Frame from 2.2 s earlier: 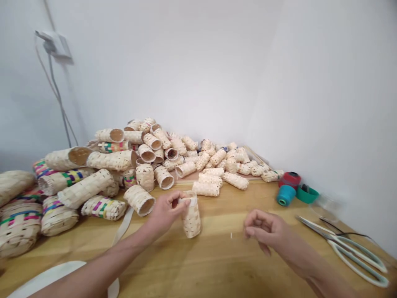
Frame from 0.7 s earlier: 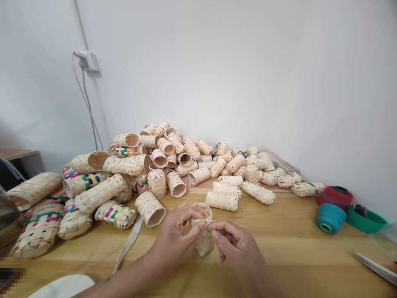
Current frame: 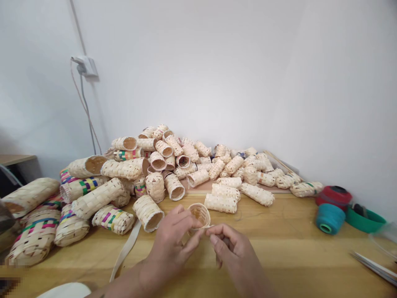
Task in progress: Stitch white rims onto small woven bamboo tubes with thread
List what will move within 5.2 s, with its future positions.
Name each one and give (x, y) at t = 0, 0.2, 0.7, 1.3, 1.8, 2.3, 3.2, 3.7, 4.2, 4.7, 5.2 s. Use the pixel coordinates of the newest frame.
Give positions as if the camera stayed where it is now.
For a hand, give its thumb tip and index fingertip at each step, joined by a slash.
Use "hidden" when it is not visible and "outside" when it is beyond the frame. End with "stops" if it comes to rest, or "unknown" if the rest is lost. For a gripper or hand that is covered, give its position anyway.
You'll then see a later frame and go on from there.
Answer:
small woven bamboo tube with white rim: (198, 221) (198, 220) (198, 218) (199, 216) (208, 231) (211, 240) (204, 245) (205, 260) (209, 279) (210, 290) (207, 288)
sewing needle with teal thread: (208, 229) (208, 231) hidden hidden hidden (247, 196) (217, 238) (243, 232) (241, 232) (259, 199) (261, 196)
left hand: (201, 226)/(200, 235) (201, 229)/(203, 238) (204, 233)/(206, 237) (204, 235)/(208, 235) (224, 264)/(217, 265) (210, 247)/(207, 253) (208, 233)/(206, 240) (209, 234)/(204, 244) (217, 251)/(208, 260) (217, 271)/(212, 278) (214, 259)/(208, 266)
right hand: (207, 234)/(205, 241) (209, 233)/(208, 244) (209, 235)/(213, 247) (215, 232)/(208, 226) (225, 232)/(220, 240) (247, 189)/(244, 197) (221, 235)/(228, 241) (249, 231)/(245, 233) (246, 222)/(244, 228) (258, 197)/(259, 201) (264, 196)/(265, 196)

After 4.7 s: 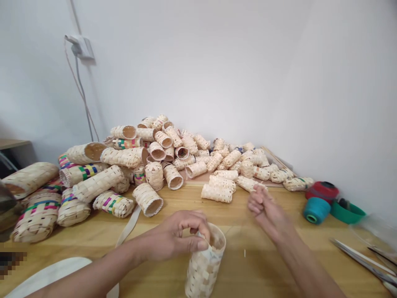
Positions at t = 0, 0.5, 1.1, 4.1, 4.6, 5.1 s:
small woven bamboo tube with white rim: (205, 263) (202, 262) (203, 256) (187, 260) (184, 249) (198, 219)
sewing needle with teal thread: (253, 190) (255, 187) (216, 231) hidden hidden hidden
left hand: (212, 248)/(207, 254) (210, 239)/(204, 245) (210, 236)/(203, 243) (193, 230)/(191, 232) (188, 216)/(187, 220) (198, 208)/(193, 214)
right hand: (253, 188)/(253, 191) (258, 187)/(259, 187) (219, 228)/(212, 234) unknown

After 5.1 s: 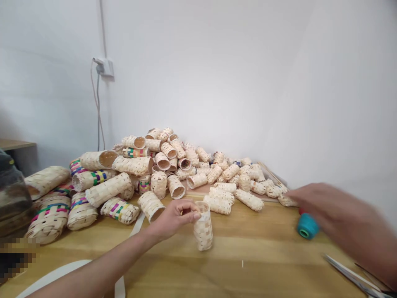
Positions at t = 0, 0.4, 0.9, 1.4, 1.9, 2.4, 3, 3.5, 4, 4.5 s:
small woven bamboo tube with white rim: (202, 226) (200, 234) (204, 232) (208, 230) (208, 231) stops
sewing needle with teal thread: hidden (210, 214) (216, 229) (217, 228) (213, 237) (215, 238) (213, 238) (214, 239) (214, 242) (218, 230)
left hand: (204, 215)/(198, 222) (206, 215)/(199, 223) (209, 225)/(208, 232) (209, 237)/(210, 236) (207, 237)/(208, 245) (210, 238)/(209, 244) (209, 243)/(210, 246) (208, 242)/(210, 246) (213, 242)/(215, 249) (214, 238)/(213, 242)
right hand: (295, 195)/(287, 198) (217, 218)/(209, 216) (221, 218)/(221, 230) (226, 225)/(217, 229) (226, 230)/(214, 235) (227, 230)/(214, 236) (224, 228)/(213, 237) (225, 229)/(214, 239) (224, 229)/(216, 245) (221, 226)/(218, 233)

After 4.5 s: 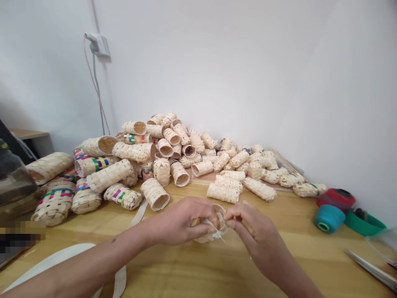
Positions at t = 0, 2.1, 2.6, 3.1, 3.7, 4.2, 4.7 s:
small woven bamboo tube with white rim: (211, 225) (209, 223) (207, 221) (202, 217) stops
sewing needle with teal thread: (223, 222) (221, 233) hidden hidden (210, 208) stops
left hand: (218, 231)/(217, 235) (212, 219)/(210, 227) (210, 215)/(209, 223) (205, 203)/(202, 208) stops
right hand: (228, 218)/(223, 225) (222, 248)/(220, 233) unknown

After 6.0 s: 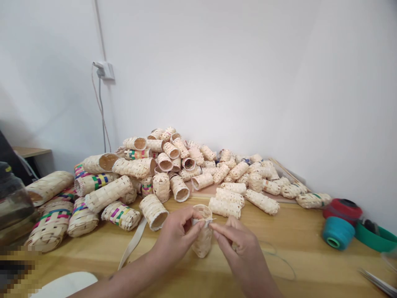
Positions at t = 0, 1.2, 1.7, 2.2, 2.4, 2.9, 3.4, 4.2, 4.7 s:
small woven bamboo tube with white rim: (202, 232) (201, 217) (201, 219) (198, 212) (203, 217) (205, 223) (205, 241) (203, 293) (202, 265)
sewing needle with teal thread: (210, 225) (210, 229) (213, 231) hidden hidden hidden (238, 209) hidden hidden
left hand: (203, 222)/(203, 229) (202, 225)/(203, 233) (203, 229)/(204, 242) (202, 224)/(203, 231) (208, 233)/(210, 237) (214, 245)/(212, 246) unknown
right hand: (216, 230)/(206, 231) (217, 230)/(211, 240) (215, 230)/(213, 241) (214, 232)/(212, 220) (216, 231)/(211, 212) (216, 233)/(214, 240) (245, 209)/(244, 216) (302, 204)/(304, 210) (229, 229)/(225, 221)

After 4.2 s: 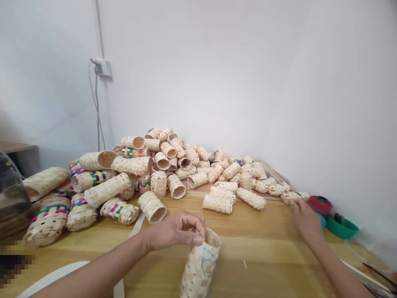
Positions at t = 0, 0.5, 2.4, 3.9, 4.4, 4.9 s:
small woven bamboo tube with white rim: (200, 267) (199, 248) (203, 237) (206, 278) (201, 274) (195, 270)
sewing needle with teal thread: hidden hidden hidden (221, 221) (261, 201) (279, 205)
left hand: (207, 245)/(201, 248) (203, 220)/(198, 226) (204, 212)/(199, 221) (219, 260)/(215, 262) (210, 239)/(201, 255) (204, 231)/(194, 244)
right hand: (283, 198)/(285, 203) (221, 218)/(218, 212) (187, 295)/outside (231, 213)/(228, 224) (262, 196)/(262, 202) (274, 199)/(277, 208)

